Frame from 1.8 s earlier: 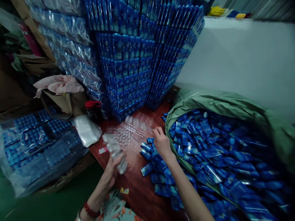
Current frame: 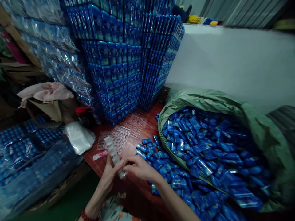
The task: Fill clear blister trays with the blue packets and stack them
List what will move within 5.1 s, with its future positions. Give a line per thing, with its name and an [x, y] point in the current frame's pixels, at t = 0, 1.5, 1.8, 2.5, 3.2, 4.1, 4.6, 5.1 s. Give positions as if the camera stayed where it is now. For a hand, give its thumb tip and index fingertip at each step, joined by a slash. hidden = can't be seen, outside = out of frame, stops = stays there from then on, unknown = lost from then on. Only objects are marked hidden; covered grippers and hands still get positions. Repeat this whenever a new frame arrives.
stack of clear blister trays: [115, 157] [110, 157] [111, 155] [106, 153] [105, 150] [110, 149] [116, 149] [116, 151]
clear blister tray: [137, 123] [137, 123] [137, 123] [137, 123] [137, 123] [144, 129] stops
right hand: [123, 170]/[122, 172] [117, 172]/[118, 173] [117, 171]/[118, 172] [120, 157]/[115, 156] [111, 155]/[110, 152] [125, 134]/[124, 134] [117, 165]/[118, 165] [122, 160]/[121, 164]

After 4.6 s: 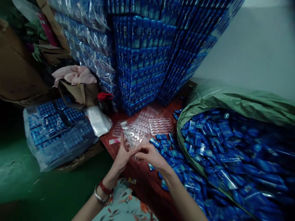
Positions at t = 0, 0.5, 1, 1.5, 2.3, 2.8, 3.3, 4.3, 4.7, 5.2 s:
stack of clear blister trays: [130, 138] [130, 140] [133, 129] [129, 136] stops
clear blister tray: hidden hidden [162, 147] [193, 184] [196, 220] [200, 220] stops
blue packet: hidden hidden hidden hidden hidden [161, 164] [159, 165] [161, 170] [163, 176] [174, 183]
blue packet: hidden hidden hidden hidden hidden hidden [183, 183] [197, 219] [193, 215] [181, 203]
left hand: [138, 146]/[125, 132] [133, 147]/[130, 135] [129, 134]/[127, 129] unknown
right hand: [134, 155]/[135, 155] [139, 152]/[138, 155] [165, 149]/[162, 154] [200, 219]/[193, 212] [181, 219]/[176, 212] [174, 187]/[172, 178] [177, 182]/[177, 174] outside/[192, 214] [188, 215]/[188, 210] [178, 205]/[178, 205]

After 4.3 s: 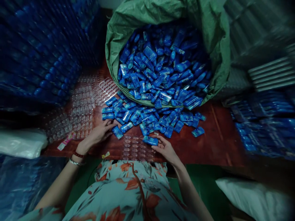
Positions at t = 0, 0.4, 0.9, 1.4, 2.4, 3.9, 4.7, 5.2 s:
blue packet: [118, 132] [121, 135] [123, 135] [130, 138] [124, 137] stops
blue packet: [151, 141] [149, 140] [141, 139] [136, 138] stops
blue packet: hidden hidden hidden hidden [112, 133] [123, 140] stops
blue packet: hidden hidden hidden hidden [152, 138] [132, 141] stops
blue packet: hidden hidden hidden hidden hidden [142, 127] [137, 147] [132, 144]
left hand: [112, 130]/[118, 125] [117, 135]/[122, 131] [122, 136]/[124, 133] [127, 141]/[132, 140] [112, 132]/[115, 130] [131, 118]/[124, 112] [118, 146]/[119, 143] [124, 148]/[130, 146]
right hand: [152, 146]/[152, 137] [149, 141]/[150, 137] [143, 141]/[144, 140] [138, 140]/[138, 138] [155, 139]/[153, 134] [141, 125]/[147, 122] [143, 150]/[140, 147] [136, 147]/[131, 144]

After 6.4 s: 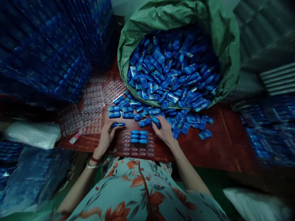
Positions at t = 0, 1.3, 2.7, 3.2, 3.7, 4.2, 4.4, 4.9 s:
clear blister tray: [139, 144] [139, 144] [139, 144] [139, 144] [136, 131] stops
blue packet: hidden [134, 140] [131, 132] stops
blue packet: [156, 121] [141, 141] [138, 135] stops
blue packet: hidden hidden [129, 145] [134, 139] [131, 136] stops
blue packet: hidden hidden [141, 146] [140, 140] [139, 137] stops
blue packet: [115, 115] [115, 115] [115, 115] [115, 115] [115, 115] [114, 113] [111, 121] [130, 143]
blue packet: [128, 115] [128, 115] [128, 115] [128, 115] [128, 115] [124, 112] [133, 105] [141, 145]
right hand: [153, 123]/[152, 119] [142, 145]/[138, 141] [148, 150]/[141, 146] [141, 143]/[138, 140] [145, 127]/[142, 125] [127, 114]/[122, 109] [135, 111]/[133, 105] [146, 149]/[142, 144]

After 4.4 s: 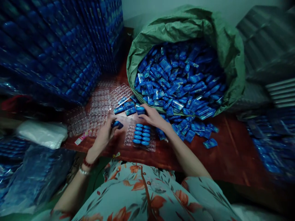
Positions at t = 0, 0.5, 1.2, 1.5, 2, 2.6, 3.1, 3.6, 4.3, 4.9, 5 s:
clear blister tray: [141, 136] [141, 136] [139, 135] [139, 135] [139, 130] [138, 133] [140, 127] stops
blue packet: [139, 125] [139, 125] [139, 125] [139, 125] [136, 124] hidden hidden hidden [136, 119] stops
blue packet: [147, 127] [147, 127] [147, 127] [147, 127] [144, 124] hidden hidden hidden [144, 119] stops
blue packet: [139, 129] [139, 129] [139, 129] [139, 129] [137, 129] hidden hidden hidden [136, 122] stops
blue packet: [146, 131] [146, 131] [146, 131] [146, 131] [144, 129] hidden hidden hidden [144, 122] stops
blue packet: [138, 133] [138, 133] [138, 133] [138, 133] [136, 130] hidden hidden hidden [136, 126] stops
blue packet: [146, 135] [146, 135] [146, 135] [146, 135] [144, 132] hidden hidden hidden [144, 126] stops
blue packet: [138, 137] [138, 137] [138, 137] [138, 137] [135, 133] hidden hidden hidden [136, 129] stops
blue packet: [146, 139] [146, 139] [146, 139] [146, 139] [144, 137] hidden hidden hidden [144, 130] stops
blue packet: [137, 141] [137, 141] [137, 141] [137, 141] [135, 136] hidden hidden hidden [136, 133] stops
blue packet: [145, 143] [145, 143] [145, 143] [145, 143] [143, 137] hidden hidden hidden [144, 134] stops
blue packet: [118, 124] [135, 147] [134, 145] [135, 144] [135, 139] hidden hidden hidden hidden [132, 138] [133, 139]
blue packet: [140, 110] [146, 150] [142, 145] [144, 145] [142, 140] hidden hidden [154, 135] [153, 151] [154, 146] [146, 139]
left hand: [118, 126]/[119, 120] [129, 151]/[137, 146] [132, 150]/[139, 144] [125, 132]/[128, 129] [134, 139]/[133, 134] [143, 130]/[148, 121] [139, 125]/[149, 122] [140, 130]/[143, 120] [148, 163]/[155, 160] [128, 139]/[131, 136] [128, 141]/[135, 136]
right hand: [141, 116]/[139, 110] [150, 154]/[146, 149] [144, 149]/[142, 147] [158, 138]/[155, 137] [146, 139]/[146, 142] [142, 140]/[140, 136] [127, 142]/[134, 136] [159, 129]/[158, 136] [157, 145]/[156, 144] [155, 147]/[154, 143] [151, 143]/[149, 138]

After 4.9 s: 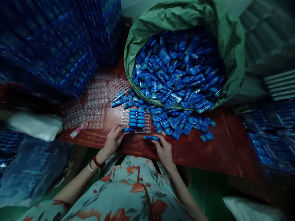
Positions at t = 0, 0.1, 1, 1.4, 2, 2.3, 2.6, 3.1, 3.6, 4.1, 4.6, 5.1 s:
blue packet: [151, 138] [143, 132] [140, 131] stops
blue packet: [128, 105] [128, 105] [128, 105] [128, 105] [129, 106] [121, 103] [117, 108] [121, 104] [126, 110] stops
blue packet: hidden hidden hidden [157, 110] [155, 112] [159, 111] [157, 112] [153, 110] [148, 112] [149, 112] hidden hidden
blue packet: hidden hidden hidden hidden hidden hidden hidden hidden hidden [118, 100] [116, 104] [119, 117]
left hand: [124, 131]/[127, 128] [125, 133]/[131, 128] [129, 134]/[137, 128] [129, 130]/[133, 120] [128, 107]/[132, 103] [123, 103]/[122, 99] [118, 106]/[118, 104] [119, 106]/[121, 101] [125, 112]/[128, 108] [122, 106]/[125, 105] [117, 106]/[119, 102] [118, 119]/[119, 114]
right hand: [152, 140]/[151, 136] [148, 136]/[146, 131] [141, 135]/[141, 130] [147, 131]/[142, 126] [159, 117]/[153, 112] [158, 114]/[157, 108] [156, 115]/[155, 112] [154, 113]/[153, 110] [152, 114]/[148, 114] [145, 108]/[144, 109] [130, 101]/[125, 98] [128, 101]/[124, 95]

